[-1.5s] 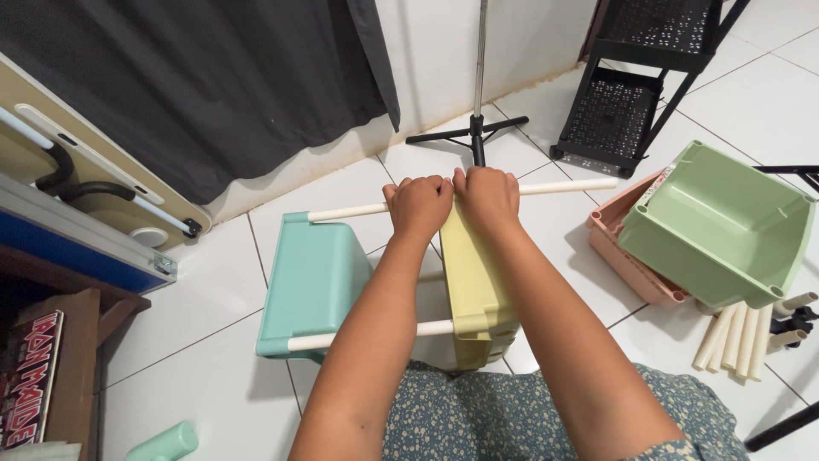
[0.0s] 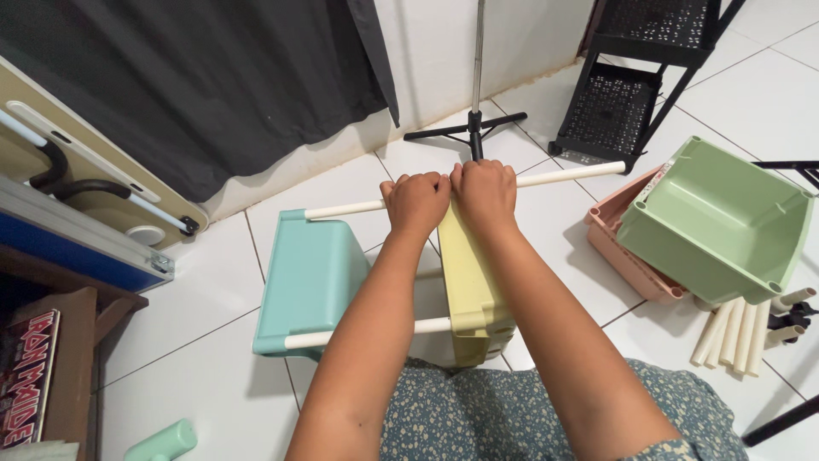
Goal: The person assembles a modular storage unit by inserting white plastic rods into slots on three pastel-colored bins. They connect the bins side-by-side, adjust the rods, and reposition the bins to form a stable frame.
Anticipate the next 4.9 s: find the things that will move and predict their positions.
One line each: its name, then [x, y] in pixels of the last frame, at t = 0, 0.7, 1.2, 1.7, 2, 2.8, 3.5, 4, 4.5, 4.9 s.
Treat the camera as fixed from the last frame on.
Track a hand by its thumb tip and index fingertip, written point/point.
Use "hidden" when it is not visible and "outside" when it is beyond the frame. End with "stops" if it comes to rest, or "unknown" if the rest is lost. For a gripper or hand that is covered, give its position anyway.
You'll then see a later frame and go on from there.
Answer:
white plastic rod: [553, 177] [557, 177] [553, 207] [540, 197] [505, 137] [755, 169] outside [788, 324] hidden hidden
white plastic rod: [371, 206] [372, 206] [372, 207] [372, 207] [374, 206] [356, 214] stops
left hand: [444, 179]/[444, 194] [445, 179]/[444, 193] [445, 180]/[443, 195] [444, 180]/[442, 194] [443, 180]/[442, 192] [623, 220]/[624, 212] [762, 320]/[763, 312] [754, 334]/[756, 324] [729, 323]/[742, 307] [639, 300]/[637, 273]
right hand: [457, 167]/[466, 182] [455, 170]/[467, 181] [454, 166]/[465, 178] [462, 178]/[463, 163] [452, 182]/[443, 167] [723, 245]/[757, 218] [797, 351]/[814, 333] [756, 361]/[761, 344] [771, 325]/[779, 298] [658, 297]/[672, 259]

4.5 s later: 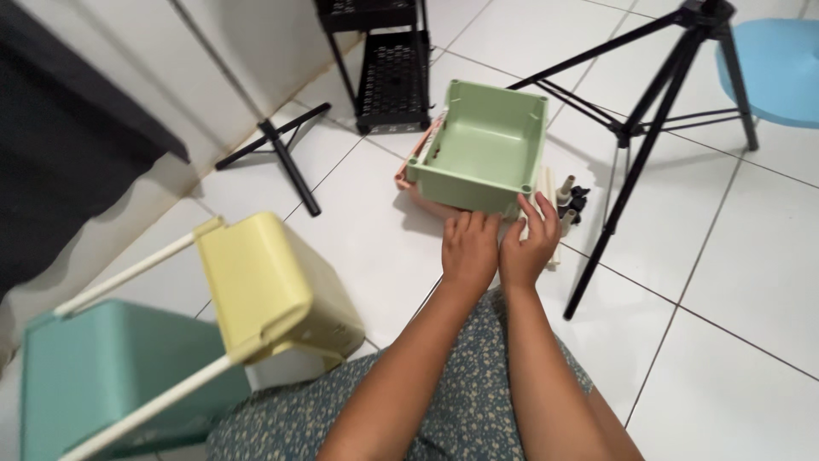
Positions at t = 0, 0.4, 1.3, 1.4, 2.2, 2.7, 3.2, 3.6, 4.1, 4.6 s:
yellow plastic bin: [275, 292] [275, 292] [288, 270] [299, 261] [323, 237] stops
teal plastic bin: [122, 382] [122, 382] [144, 337] [156, 321] [199, 289] [196, 294] stops
white plastic rod: [147, 410] [147, 410] [172, 368] [185, 354] [228, 310] [223, 320] stops
white plastic rod: [125, 274] [125, 274] [153, 246] [169, 235] [208, 202] [203, 208] [200, 208] stops
left hand: [492, 234]/[496, 217] [397, 250]/[388, 226] [261, 295]/[240, 303] [276, 290]/[254, 293] [312, 285]/[296, 281] [299, 292]/[289, 288] stops
right hand: [522, 222]/[519, 198] [416, 239]/[408, 203] [281, 330]/[266, 297] [291, 322]/[278, 290] [313, 300]/[300, 267] [325, 295]/[297, 275] [329, 294]/[297, 275] [335, 293]/[293, 280] [334, 293]/[285, 285] [337, 292]/[287, 284]

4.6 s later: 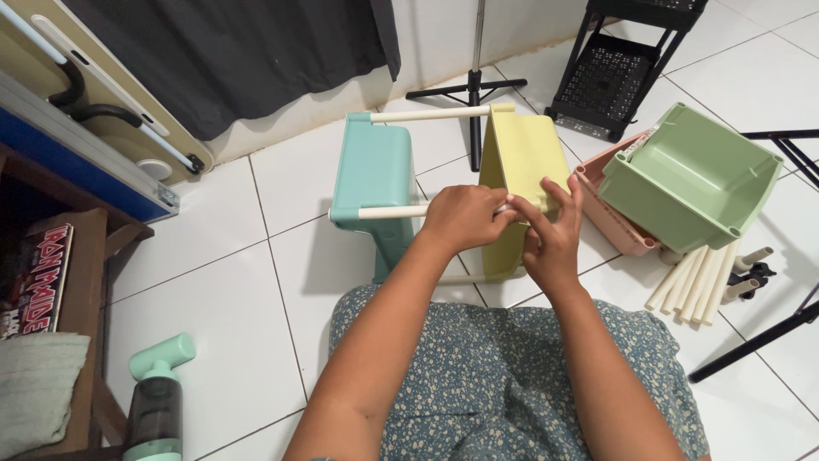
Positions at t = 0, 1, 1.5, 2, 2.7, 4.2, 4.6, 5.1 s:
teal plastic bin: [374, 186] [374, 187] [371, 192] [370, 193] [369, 189] [369, 202] [371, 192] [371, 192]
white plastic rod: [431, 210] [433, 211] [433, 217] [432, 218] [434, 216] [440, 235] [448, 234] [448, 234]
left hand: [515, 215]/[500, 208] [519, 216]/[504, 203] [516, 217]/[504, 207] [516, 219]/[503, 207] [522, 221]/[499, 213] [531, 205]/[501, 206] [481, 124]/[473, 113] [481, 131]/[487, 105]
right hand: [535, 230]/[511, 200] [510, 228]/[518, 199] [511, 228]/[516, 201] [510, 229]/[517, 203] [513, 231]/[519, 204] [523, 233]/[522, 208] [527, 244]/[520, 208] [539, 163]/[537, 139]

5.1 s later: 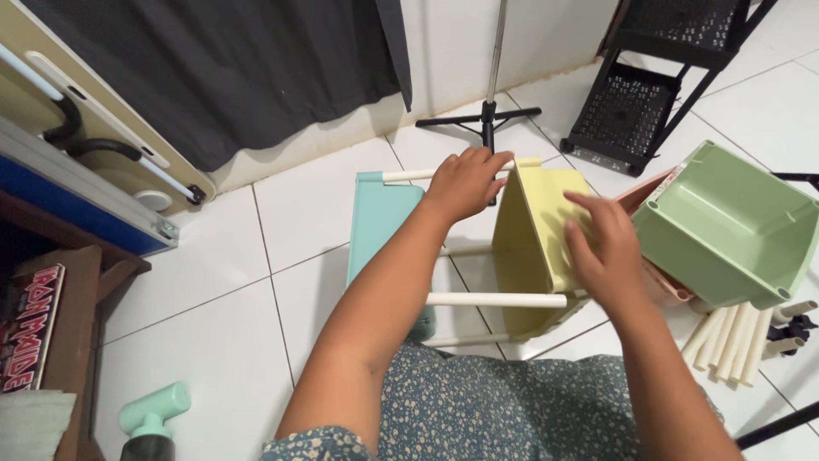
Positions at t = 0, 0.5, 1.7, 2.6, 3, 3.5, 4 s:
left hand: [503, 181]/[510, 154] [507, 178]/[506, 157] [503, 173]/[505, 162] [504, 171]/[498, 166] [513, 173]/[498, 168] [520, 175]/[495, 172] [514, 176]/[508, 162]
right hand: [573, 225]/[571, 198] [523, 169]/[520, 150] [526, 168]/[521, 153] [527, 167]/[525, 157] [529, 167]/[527, 158] stops

